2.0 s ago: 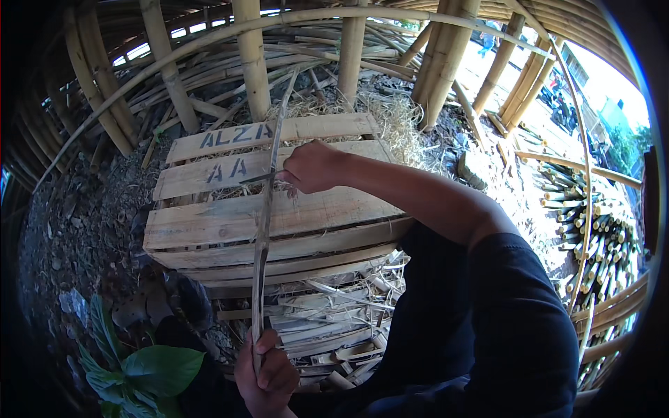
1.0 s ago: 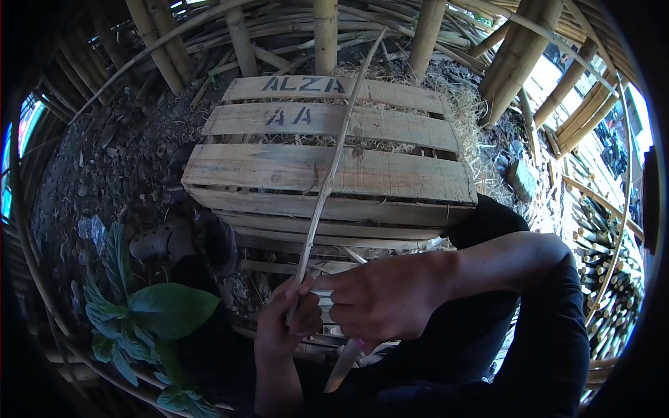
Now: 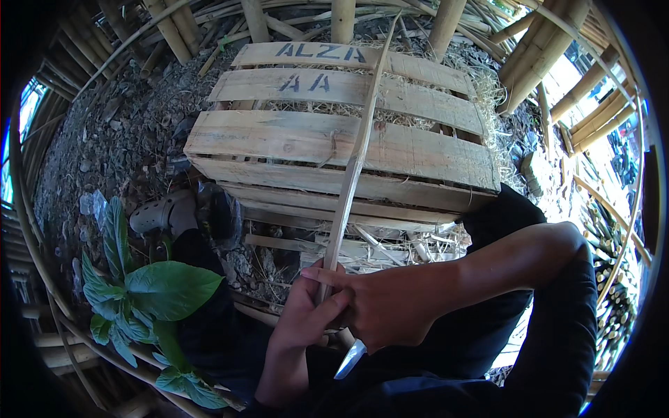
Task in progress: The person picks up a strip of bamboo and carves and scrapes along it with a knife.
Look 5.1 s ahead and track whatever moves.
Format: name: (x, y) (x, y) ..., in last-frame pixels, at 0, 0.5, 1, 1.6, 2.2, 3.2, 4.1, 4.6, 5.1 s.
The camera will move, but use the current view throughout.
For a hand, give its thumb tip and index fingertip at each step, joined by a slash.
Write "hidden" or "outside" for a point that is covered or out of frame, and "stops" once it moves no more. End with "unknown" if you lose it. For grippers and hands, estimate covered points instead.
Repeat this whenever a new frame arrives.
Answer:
long bamboo strip: (355, 162) (355, 163) (355, 163) (354, 164) (354, 164) (339, 162) (355, 140) (359, 134) (336, 146)
knife with pink handle: (360, 346) (358, 345) (357, 346) (355, 346) (355, 345) (317, 243) (314, 218) (319, 240) (315, 243)
left hand: (349, 288)/(342, 277) (347, 289)/(344, 276) (342, 285)/(342, 276) (345, 286)/(346, 274) (344, 287)/(344, 278) (297, 258)/(307, 276) (299, 245)/(309, 262) (299, 249)/(308, 265) (297, 256)/(308, 274)
right hand: (381, 336)/(391, 324) (385, 337)/(392, 330) (388, 330)/(399, 328) (383, 339)/(389, 334) (378, 336)/(391, 331) (338, 228)/(368, 241) (330, 203)/(347, 205) (342, 225)/(369, 229) (331, 230)/(365, 238)

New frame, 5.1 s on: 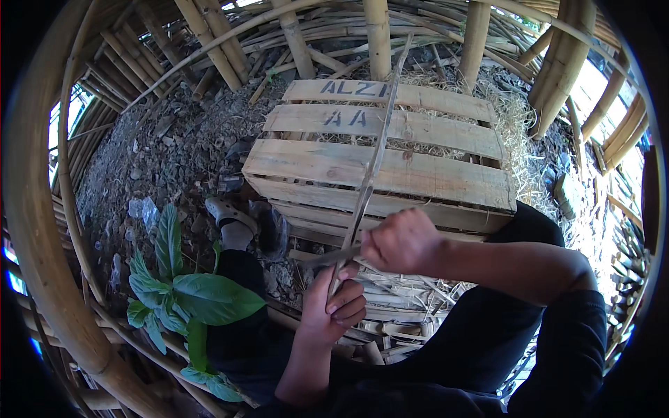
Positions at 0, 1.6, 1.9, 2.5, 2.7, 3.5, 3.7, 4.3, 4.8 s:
long bamboo strip: (371, 173) (358, 183) (361, 185) (364, 185) (368, 178) (391, 177) (390, 183) (370, 173) (366, 178)
knife with pink handle: (350, 253) (344, 236) (346, 239) (346, 231) (344, 229) (355, 221) (369, 213) (359, 207) (344, 255)
left hand: (334, 263)/(342, 277) (328, 276)/(340, 296) (333, 281)/(345, 298) (334, 276)/(346, 293) (333, 272)/(345, 289) (357, 278)/(373, 297) (361, 268)/(376, 288) (327, 276)/(343, 300) (320, 278)/(336, 300)
right hand: (364, 243)/(393, 252) (359, 229)/(384, 241) (357, 237)/(385, 246) (361, 220)/(390, 232) (356, 216)/(382, 226) (367, 218)/(384, 223) (386, 209)/(411, 217) (367, 230)/(394, 242) (358, 241)/(384, 245)

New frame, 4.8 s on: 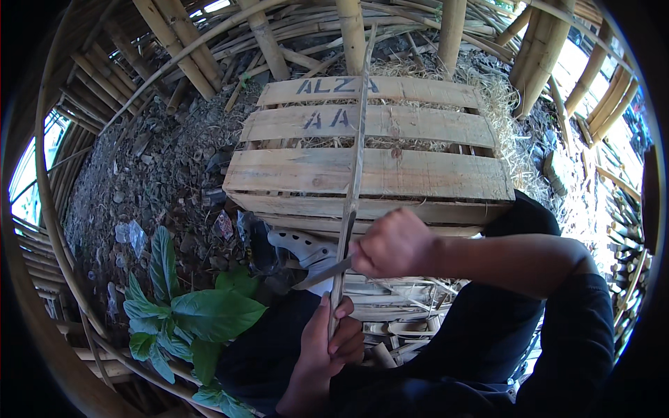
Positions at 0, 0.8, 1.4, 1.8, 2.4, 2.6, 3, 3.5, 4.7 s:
long bamboo strip: (354, 183) (345, 184) (337, 189) (337, 191) (338, 185) (337, 187) (341, 187) stops
knife with pink handle: (341, 266) (331, 255) (330, 269) (332, 265) (327, 247) (327, 248) (332, 253) (339, 241) (338, 224)
left hand: (320, 293)/(339, 314) (311, 291)/(329, 309) (308, 292)/(323, 309) (309, 293)/(325, 311) (311, 291)/(327, 308) stops
right hand: (354, 251)/(382, 251) (344, 255)/(372, 260) (343, 250)/(368, 255) (343, 262)/(366, 264) (339, 249)/(367, 255) (340, 252)/(368, 258) (343, 251)/(368, 256) (348, 242)/(369, 244) (352, 213)/(377, 222)

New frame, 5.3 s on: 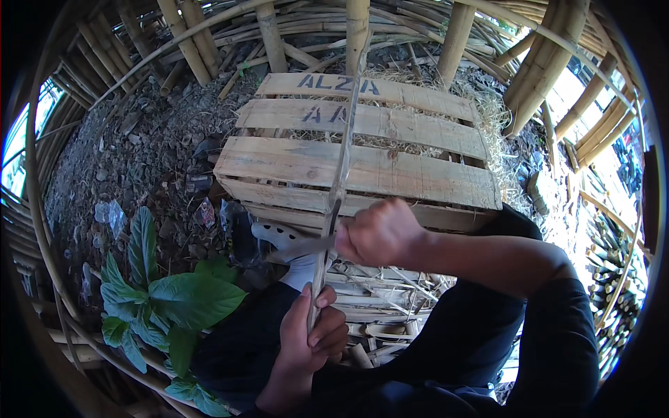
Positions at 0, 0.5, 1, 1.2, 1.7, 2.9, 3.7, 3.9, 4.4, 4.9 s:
knife with pink handle: (325, 243) (329, 243) (336, 227) (332, 234) (327, 243) (324, 252) (502, 222) (472, 181) (335, 333) (363, 348)
left hand: (305, 287)/(324, 308) (304, 289)/(325, 310) (304, 289)/(324, 311) (303, 288)/(323, 308) (305, 288)/(324, 307) (306, 287)/(321, 307) (315, 281)/(336, 301) (326, 278)/(346, 293) (345, 293)/(345, 277) (344, 289)/(343, 281)
right hand: (344, 217)/(370, 227) (345, 211)/(368, 218) (352, 196)/(374, 203) (346, 200)/(374, 207) (343, 218)/(373, 224) (335, 244)/(363, 252) (507, 226)/(502, 243) (469, 196)/(482, 228) (351, 330)/(360, 321) (384, 322)/(381, 322)

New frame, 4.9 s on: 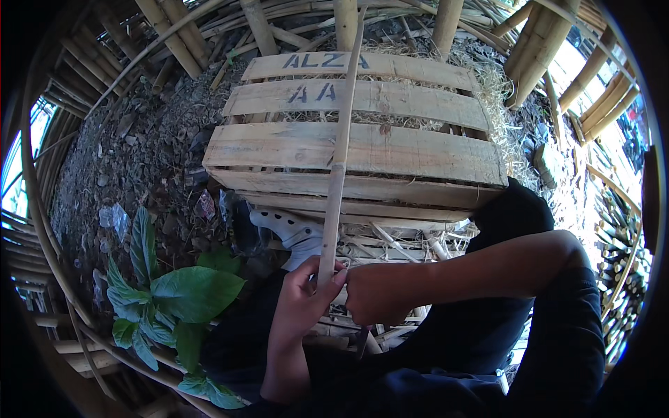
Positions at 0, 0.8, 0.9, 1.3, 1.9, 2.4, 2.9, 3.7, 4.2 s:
knife with pink handle: (364, 335) (363, 344) (365, 346) (371, 355) (368, 350) (368, 352) (368, 351) stops
left hand: (340, 276)/(340, 267) (341, 295)/(342, 277) (341, 295)/(343, 279) (342, 298)/(344, 282) (347, 297)/(347, 279) (341, 292)/(346, 280) (339, 290)/(346, 279) (337, 287)/(342, 275) (339, 288)/(345, 272)
right hand: (385, 309)/(382, 308) (381, 320)/(379, 321) (383, 321)/(381, 322) (381, 331)/(384, 327) (387, 328)/(388, 323) (381, 330)/(383, 324) (383, 326)/(384, 323) (383, 319)/(381, 316) (379, 322)/(386, 319)

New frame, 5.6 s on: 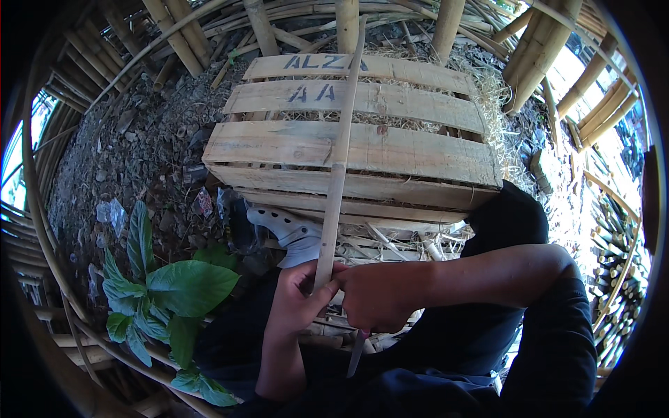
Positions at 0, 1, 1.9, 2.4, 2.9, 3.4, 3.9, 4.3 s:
knife with pink handle: (359, 344) (358, 346) (357, 346) (360, 351) (351, 352) (333, 204) (322, 213) (319, 221)
left hand: (339, 282)/(343, 268) (336, 281)/(341, 270) (335, 287)/(341, 264) (342, 289)/(346, 264) (340, 291)/(345, 267) (324, 299)/(341, 266) (328, 304)/(340, 256) (335, 305)/(344, 258)
right hand: (372, 322)/(377, 317) (372, 322)/(373, 319) (373, 320)/(374, 320) (378, 330)/(376, 325) (371, 344)/(380, 326) (344, 226)/(371, 251) (337, 235)/(369, 254) (332, 239)/(368, 256)

